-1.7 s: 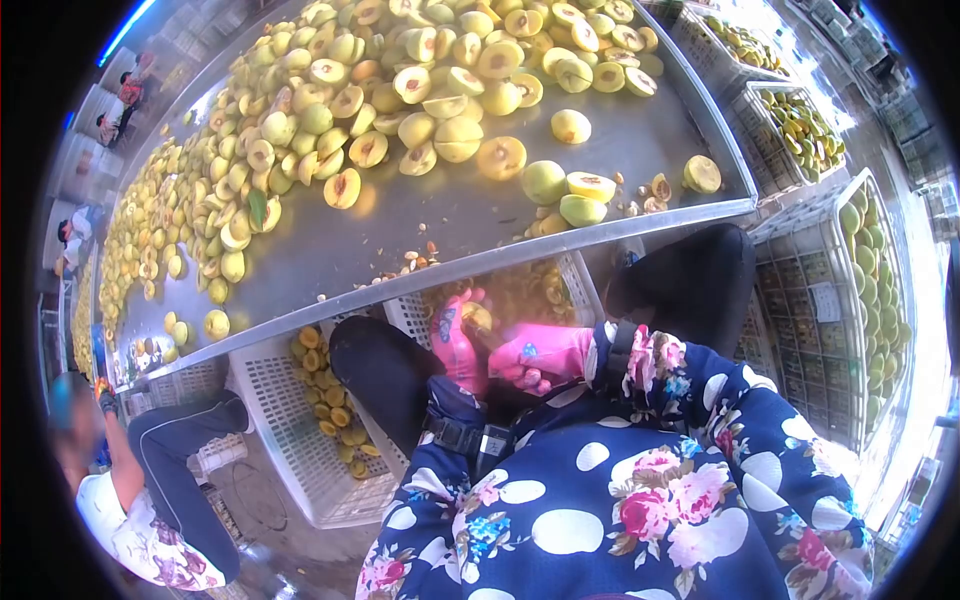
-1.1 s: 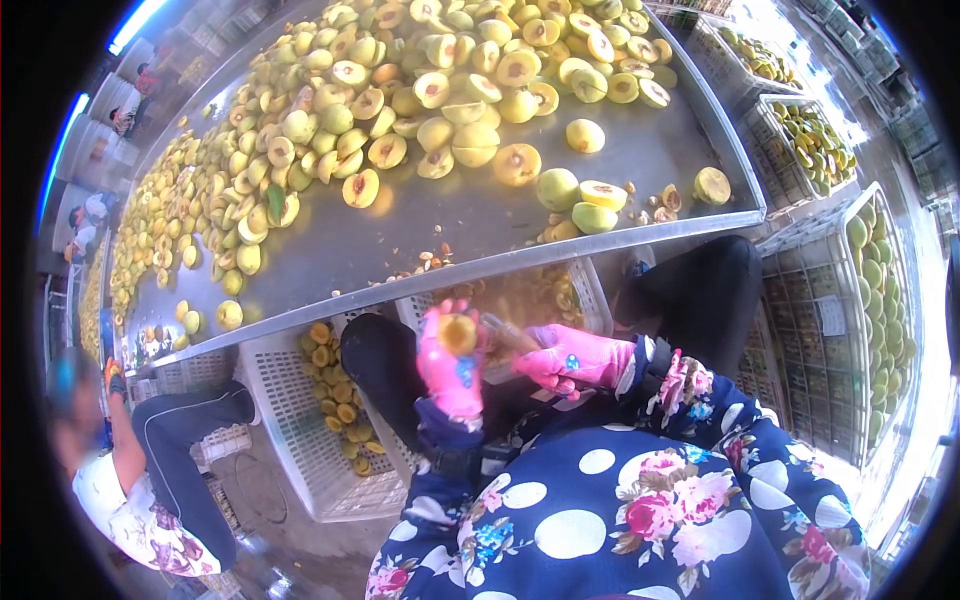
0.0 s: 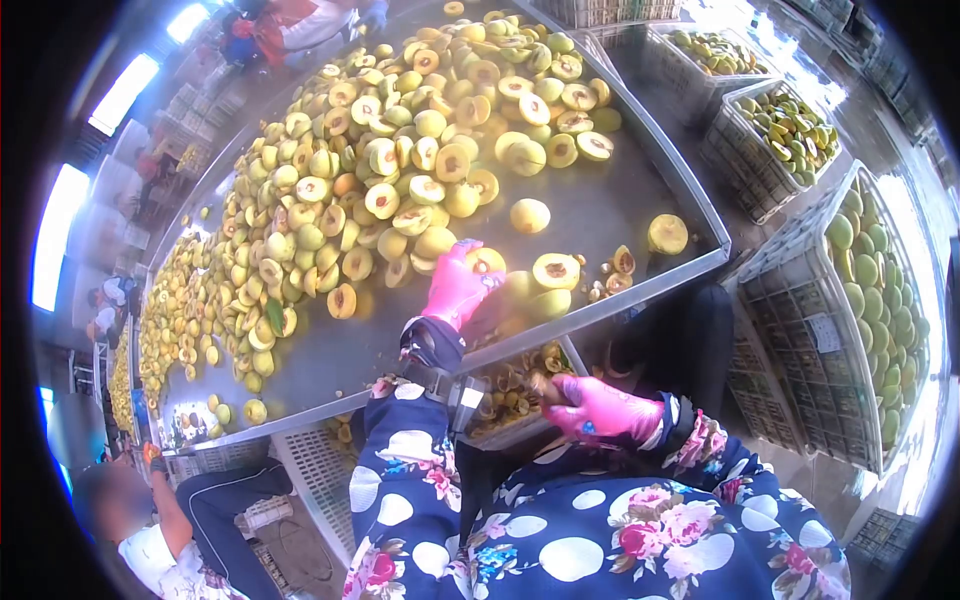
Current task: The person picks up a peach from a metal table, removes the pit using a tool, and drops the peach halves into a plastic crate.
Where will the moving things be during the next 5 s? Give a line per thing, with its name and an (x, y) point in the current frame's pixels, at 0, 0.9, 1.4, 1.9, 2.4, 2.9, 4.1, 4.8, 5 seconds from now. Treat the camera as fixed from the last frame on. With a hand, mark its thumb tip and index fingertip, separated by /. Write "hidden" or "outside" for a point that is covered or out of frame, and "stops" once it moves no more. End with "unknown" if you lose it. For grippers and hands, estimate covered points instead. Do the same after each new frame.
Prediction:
pitting knife: (546, 388) (496, 384) (484, 376) (492, 417) (481, 380) (482, 426) (488, 411) (490, 432) (484, 436)
yellow peach half: (485, 265) (478, 416) (461, 401) (447, 410) (478, 398) (454, 410) (464, 401) (476, 410) (475, 411)
left hand: (500, 273)/(477, 244) (467, 396)/(472, 374) (467, 396)/(465, 383) (412, 400)/(432, 378) (447, 394)/(458, 379) (418, 401)/(438, 378) (440, 388)/(447, 377) (466, 399)/(472, 392) (465, 399)/(471, 393)
right hand: (547, 412)/(549, 404) (491, 414)/(498, 383) (481, 410)/(475, 389) (489, 451)/(499, 420) (481, 399)/(491, 383) (487, 450)/(492, 428) (489, 443)/(492, 423) (499, 453)/(509, 451) (498, 461)/(506, 464)

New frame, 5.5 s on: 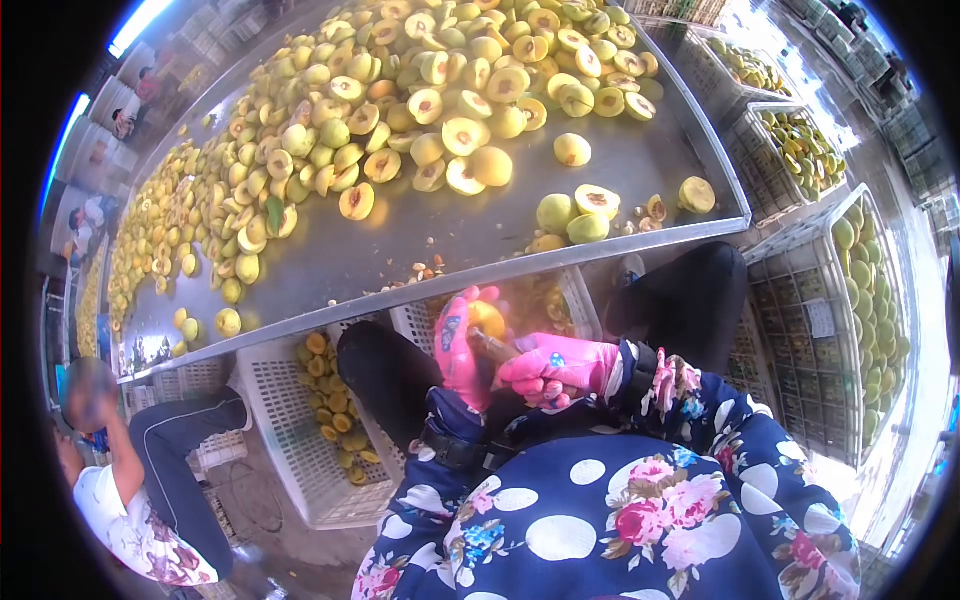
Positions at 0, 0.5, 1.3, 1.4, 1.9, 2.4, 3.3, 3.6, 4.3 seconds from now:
pitting knife: (497, 346) (533, 353) (503, 307) (498, 312) (498, 320) (497, 353) (545, 349) (536, 358) (562, 348)
yellow peach half: (357, 201) (357, 201) (427, 287) (444, 303) (472, 325) (473, 342) (357, 363) hidden hidden
left hand: (464, 302)/(482, 294) (301, 268)/(298, 277) (391, 261)/(421, 247) (407, 275)/(438, 261) (451, 296)/(463, 277) (466, 312)/(476, 304) (364, 355)/(352, 347) (301, 428)/(278, 428) (351, 178)/(342, 175)
right hand: (508, 375)/(536, 384) (537, 372)/(548, 365) (506, 337)/(516, 322) (503, 341)/(511, 323) (505, 352)/(506, 340) (510, 384)/(511, 379) (549, 368)/(557, 363) (541, 379)/(547, 374) (560, 370)/(567, 368)

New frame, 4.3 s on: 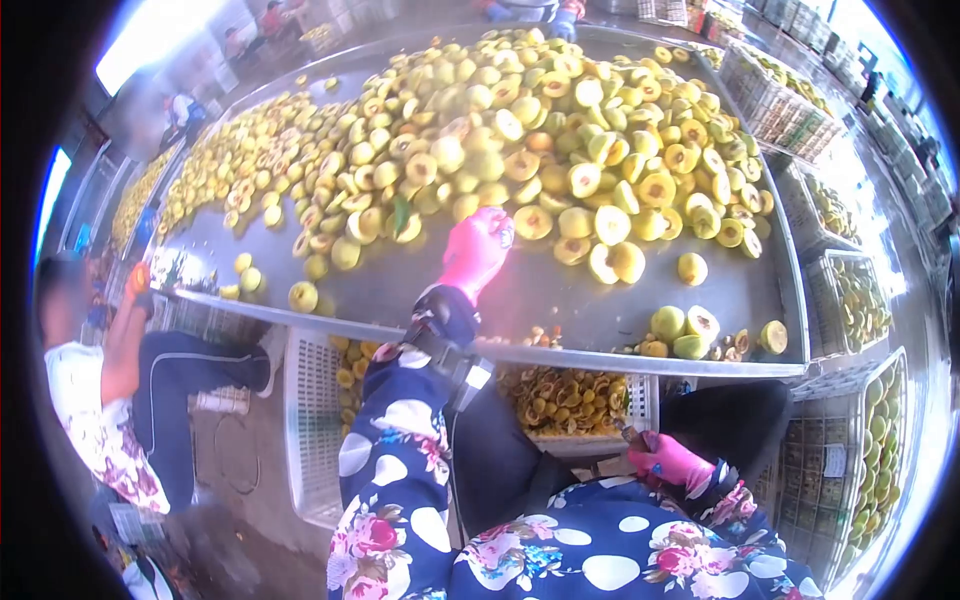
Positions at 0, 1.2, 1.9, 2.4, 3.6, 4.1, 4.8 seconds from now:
pitting knife: (636, 439) (621, 406) (608, 420) (613, 445) (637, 436) (681, 361) (626, 360)
yellow peach half: (533, 222) (583, 388) (591, 403) (598, 416) hidden hidden hidden
yellow peach half: (576, 222) (576, 222) (576, 222) (576, 222) (593, 261) (617, 363) (607, 390)
yellow peach half: (571, 249) (571, 249) (571, 249) (571, 249) (582, 305) (575, 309) (575, 309)
left hand: (509, 224)/(497, 215) (557, 352)/(597, 347) (584, 369)/(602, 368) (601, 394)/(606, 385) (605, 260)/(586, 243) (614, 373)/(610, 328) (607, 374)/(610, 364)
right hand: (629, 458)/(633, 457) (620, 435)/(627, 415) (614, 442)/(618, 428) (619, 463)/(614, 482) (633, 450)/(636, 454) (667, 388)/(662, 367) (610, 394)/(617, 382)

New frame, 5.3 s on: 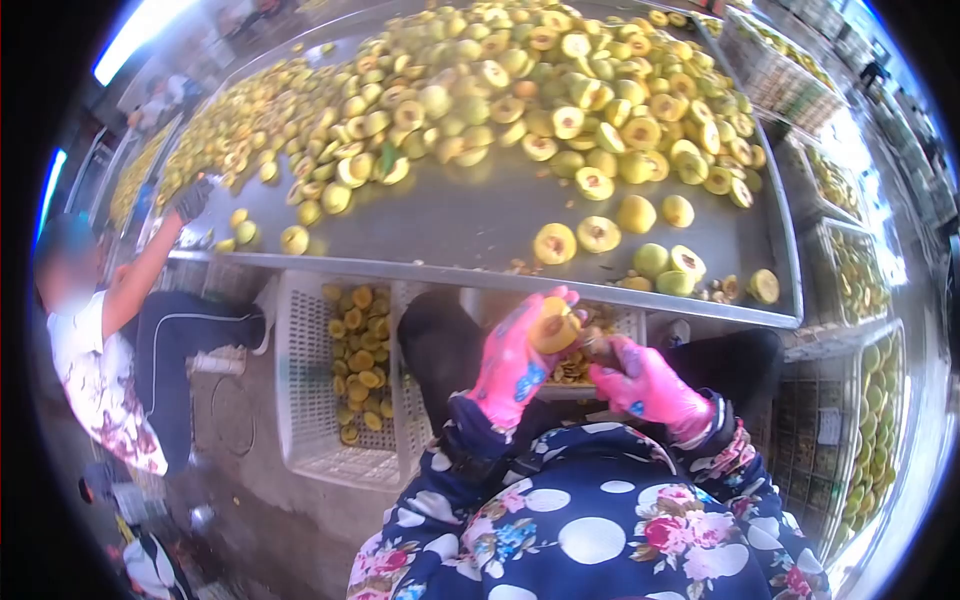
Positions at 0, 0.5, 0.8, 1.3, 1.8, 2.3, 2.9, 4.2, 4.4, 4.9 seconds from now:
pitting knife: (598, 345) (597, 348) (592, 356) (586, 367) (593, 359) (598, 369) (634, 352) (605, 355) (603, 358) (596, 363)
yellow peach half: (552, 325) (571, 336) (581, 333) (579, 343) (588, 330) hidden hidden hidden hidden hidden
yellow peach half: (555, 243) (555, 243) (555, 243) (555, 243) (555, 243) (555, 243) (565, 227) (586, 331) (587, 336) (587, 339)
left hand: (531, 303)/(560, 290) (555, 303)/(577, 295) (567, 303)/(583, 297) (577, 312)/(586, 315) (572, 303)/(590, 303) (403, 274)/(389, 264) (558, 215)/(568, 216) (578, 294)/(601, 307) (582, 302)/(596, 310) (581, 311)/(589, 318)
right hand: (593, 373)/(593, 361) (597, 380)/(600, 368) (588, 379)/(592, 363) (592, 391)/(590, 370) (604, 389)/(587, 403) (604, 391)/(611, 379) (633, 371)/(633, 372) (608, 379)/(609, 365) (609, 380)/(610, 368) (601, 395)/(595, 401)

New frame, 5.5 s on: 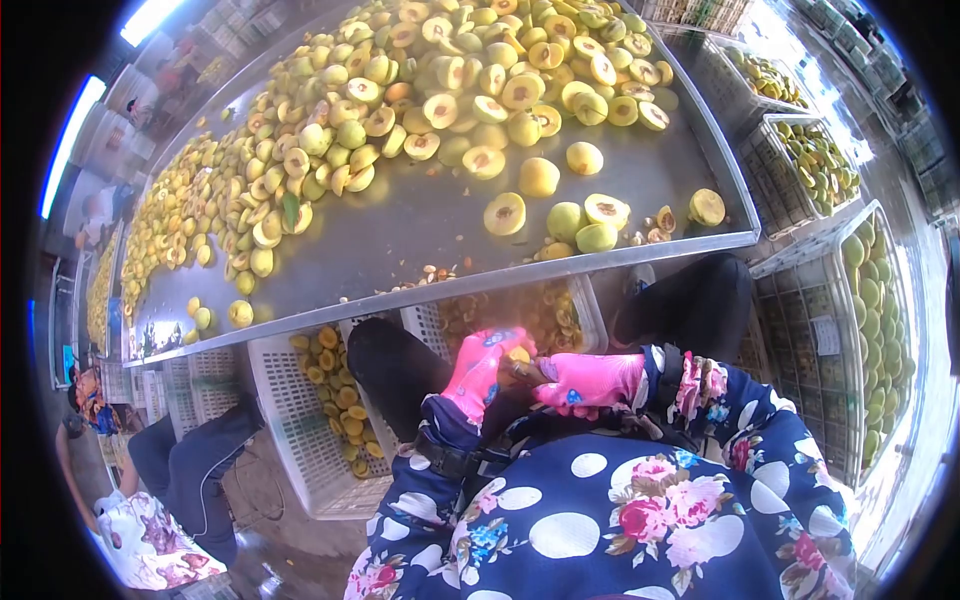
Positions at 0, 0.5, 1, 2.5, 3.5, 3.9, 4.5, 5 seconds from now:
pitting knife: (525, 372) (523, 368) (513, 366) (604, 286) (568, 324) (558, 326) (543, 339) (539, 339)
yellow peach half: (518, 357) (515, 352) (505, 341) hidden hidden hidden hidden hidden
yellow peach half: (504, 214) (504, 214) (504, 214) (510, 245) (510, 301) (517, 308) (527, 308) (527, 316)
left hand: (517, 332)/(528, 348) (512, 327)/(522, 337) (482, 314)/(503, 315) (528, 252)/(500, 204) (479, 276)/(514, 262) (496, 286)/(520, 268) (517, 288)/(518, 286) (516, 292)/(524, 290)
right hand: (536, 397)/(550, 399) (533, 395)/(558, 402) (526, 394)/(543, 405) (593, 310)/(581, 295) (568, 350)/(570, 333) (559, 354)/(566, 335) (552, 367)/(554, 348) (548, 366)/(557, 375)

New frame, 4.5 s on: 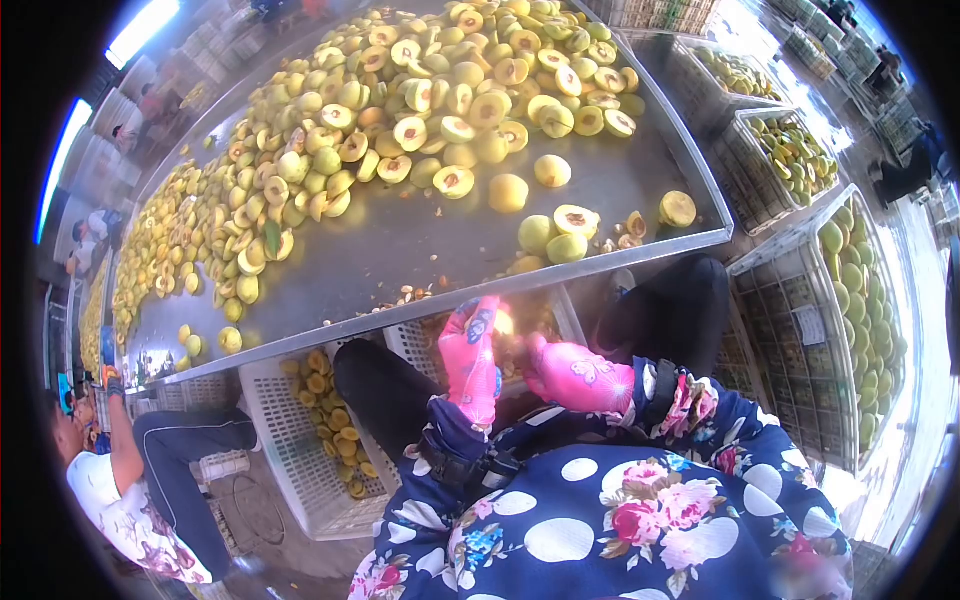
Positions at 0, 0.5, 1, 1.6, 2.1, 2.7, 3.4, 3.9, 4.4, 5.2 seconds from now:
pitting knife: (518, 351) (511, 352) (514, 357) (500, 355) (489, 354) (487, 356) (476, 352) (466, 355) (521, 350) (547, 326)
yellow peach half: (501, 322) (501, 330) (501, 337) (487, 334) (476, 333) (478, 337) (469, 332) (464, 332) (318, 389) hidden
yellow peach half: (453, 181) (453, 181) (453, 181) (453, 181) (453, 181) (453, 181) (453, 181) (453, 181) (453, 181) (471, 199)
left hand: (488, 304)/(490, 301) (488, 308)/(496, 305) (484, 312)/(504, 318) (462, 312)/(483, 311) (447, 314)/(471, 308) (452, 315)/(474, 315) (437, 318)/(459, 308) (430, 315)/(451, 303) (295, 374)/(300, 365) (465, 197)/(464, 194)
right hand: (528, 379)/(530, 360) (521, 378)/(531, 386) (524, 383)/(548, 394) (512, 381)/(527, 398) (499, 382)/(514, 394) (499, 381)/(520, 396) (483, 379)/(497, 391) (476, 384)/(501, 396) (516, 371)/(525, 376) (553, 349)/(559, 357)

